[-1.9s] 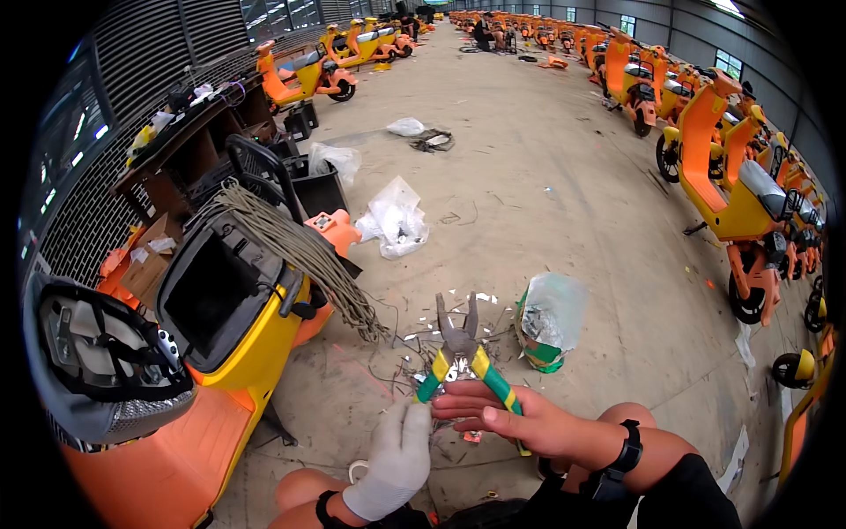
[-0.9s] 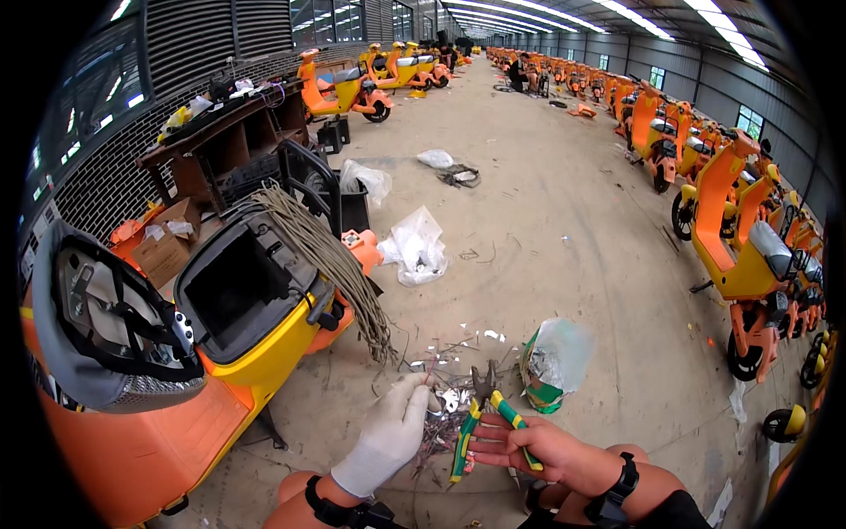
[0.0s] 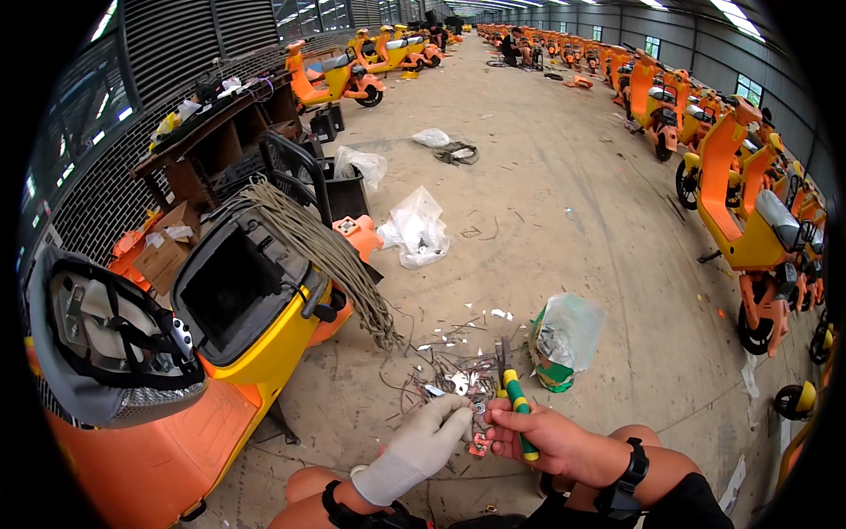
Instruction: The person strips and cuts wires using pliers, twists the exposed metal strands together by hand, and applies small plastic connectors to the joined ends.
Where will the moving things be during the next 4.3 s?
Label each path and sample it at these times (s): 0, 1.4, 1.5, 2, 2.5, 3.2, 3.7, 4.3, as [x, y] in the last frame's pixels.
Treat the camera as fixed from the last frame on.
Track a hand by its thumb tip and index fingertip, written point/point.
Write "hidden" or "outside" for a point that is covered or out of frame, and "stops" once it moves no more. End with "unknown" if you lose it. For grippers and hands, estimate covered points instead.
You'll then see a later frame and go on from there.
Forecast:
green and yellow pliers: [510, 389] [517, 387] [518, 387] [515, 387] [520, 385] [522, 384] [530, 382] [542, 364]
thin red and black wire: [476, 410] [489, 417] [489, 417] [491, 417] [492, 417] [492, 404] [489, 401] [481, 396]
left hand: [466, 411]/[467, 409] [481, 424]/[484, 426] [482, 423]/[485, 425] [484, 422]/[488, 427] [486, 423]/[488, 427] [480, 418]/[485, 420] [475, 418]/[477, 422] [467, 412]/[470, 420]
right hand: [494, 409]/[492, 411] [495, 406]/[498, 412] [497, 404]/[494, 410] [499, 403]/[494, 411] [499, 403]/[496, 411] [498, 403]/[500, 410] [507, 393]/[513, 399] [527, 373]/[533, 377]

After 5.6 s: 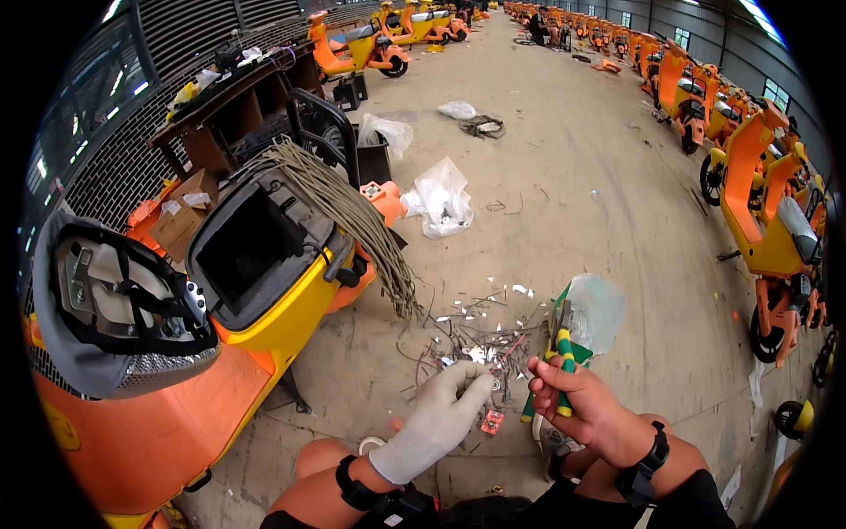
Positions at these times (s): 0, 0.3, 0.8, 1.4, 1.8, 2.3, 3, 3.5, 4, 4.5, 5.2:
green and yellow pliers: [560, 349] [571, 337] [562, 343] [564, 347] [572, 341] [564, 347] [589, 325] [601, 309] [526, 359] [522, 363] [508, 382]
thin red and black wire: [504, 369] [507, 367] [510, 381] [515, 382] [489, 360] [506, 377] [524, 379] [490, 363] [463, 335] [482, 339] [478, 362]
left hand: [487, 380]/[488, 386] [490, 383]/[487, 381] [499, 392]/[496, 386] [500, 392]/[496, 388] [482, 371]/[484, 370] [496, 380]/[503, 387] [503, 398]/[504, 394] [477, 377]/[481, 372] [463, 352]/[471, 349] [474, 356]/[478, 347] [469, 370]/[472, 385]
right hand: [541, 365]/[547, 369] [542, 370]/[559, 365] [535, 374]/[550, 373] [542, 365]/[551, 370] [549, 356]/[560, 364] [538, 362]/[548, 373] [563, 341]/[575, 347] [578, 329]/[590, 338] [523, 386]/[523, 401] [527, 408]/[520, 400] [522, 431]/[516, 430]

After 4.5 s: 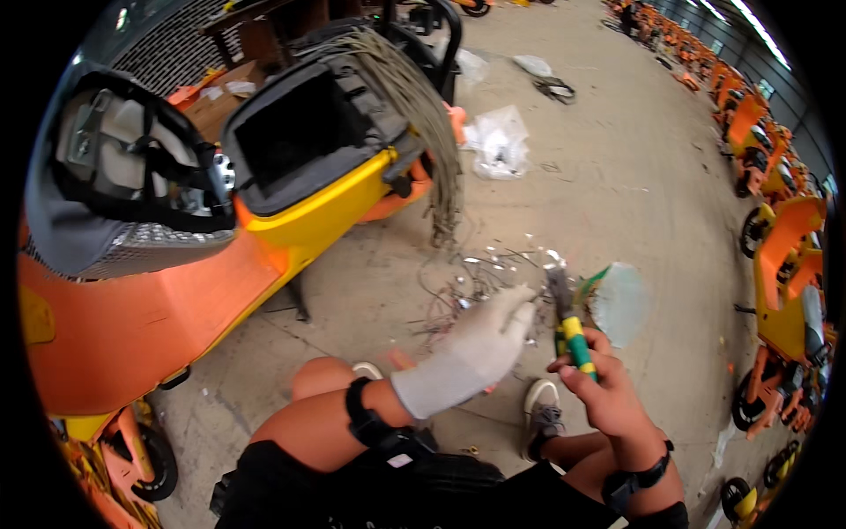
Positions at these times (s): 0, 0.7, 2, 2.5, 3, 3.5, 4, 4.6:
green and yellow pliers: [570, 329] [557, 344] [553, 350] [554, 351] [555, 350] [560, 343] [557, 346] [553, 345]
thin red and black wire: [539, 291] [535, 314] [550, 313] [549, 314] [551, 312] [546, 305] [551, 308] [556, 302]
left hand: [529, 307]/[530, 298] [525, 320]/[519, 337] [522, 342]/[520, 332] [511, 357]/[523, 334] [521, 352]/[524, 338] [532, 316]/[527, 312] [531, 317]/[526, 333] [529, 313]/[530, 324]
right hand: [562, 378]/[555, 367] [557, 401]/[549, 398] [548, 405]/[541, 396] [549, 407]/[543, 400] [547, 395]/[544, 392] [550, 388]/[542, 384] [547, 391]/[542, 375] [543, 389]/[544, 379]

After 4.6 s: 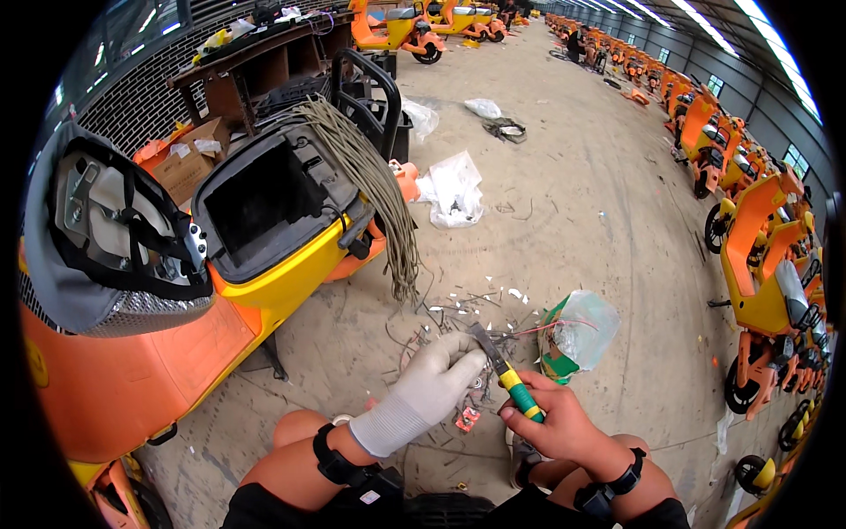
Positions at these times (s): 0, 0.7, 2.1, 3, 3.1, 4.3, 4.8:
thin red and black wire: [505, 340] [499, 346] [493, 348] [487, 340] [489, 340] [487, 343] [481, 339]
left hand: [480, 353]/[484, 362] [470, 357]/[460, 373] [468, 361]/[463, 372] [470, 353]/[471, 361] [469, 355]/[470, 362] [463, 354]/[461, 363] [468, 353]/[461, 356]

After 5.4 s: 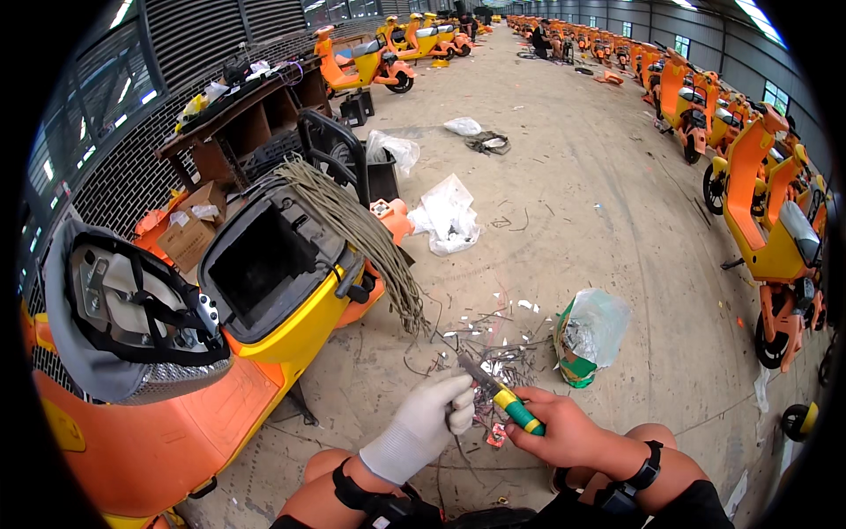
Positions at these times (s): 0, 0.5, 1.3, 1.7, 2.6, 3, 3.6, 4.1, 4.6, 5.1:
left hand: [468, 379]/[471, 388] [468, 377]/[465, 378] [463, 368]/[467, 371] [469, 371]/[474, 373] [473, 377]/[478, 384] [476, 376]/[480, 382] [462, 374]/[465, 382] [464, 384]/[464, 397] [482, 386]/[476, 381] [472, 383]/[460, 396]
right hand: [510, 435]/[516, 425] [508, 444]/[507, 440] [502, 427]/[510, 422] [519, 438]/[504, 439] [519, 440]/[511, 441] [517, 436]/[514, 436] [498, 434]/[501, 422] [513, 432]/[514, 416] [509, 440]/[506, 440] [509, 440]/[508, 422]

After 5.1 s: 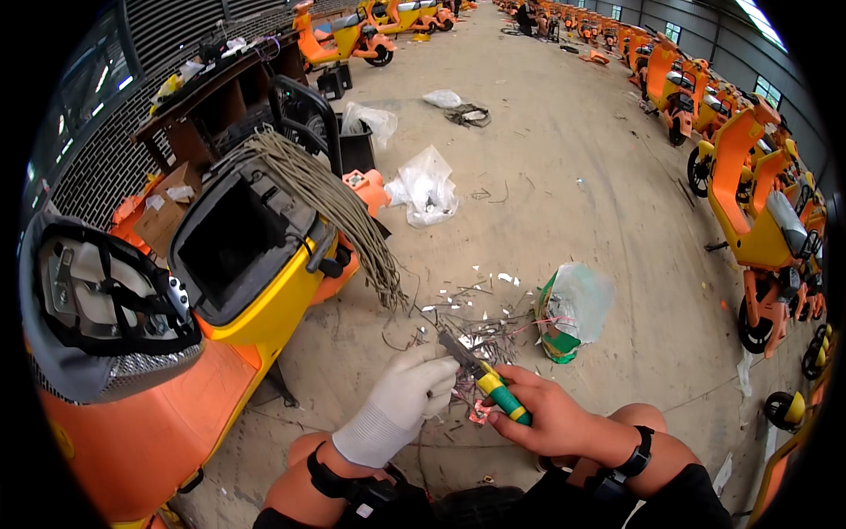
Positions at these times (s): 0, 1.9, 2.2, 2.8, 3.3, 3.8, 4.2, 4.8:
left hand: [451, 363]/[438, 377] [461, 358]/[455, 352] [457, 358]/[458, 371] [449, 353]/[446, 355] [448, 356]/[452, 361] [449, 357]/[448, 372] [455, 353]/[449, 355] [452, 355]/[451, 364]
right hand: [493, 423]/[490, 403] [499, 423]/[498, 419] [494, 430]/[494, 419] [495, 421]/[496, 412] [488, 427]/[488, 418] [496, 422]/[497, 405] [492, 425]/[488, 415] [496, 419]/[497, 409]

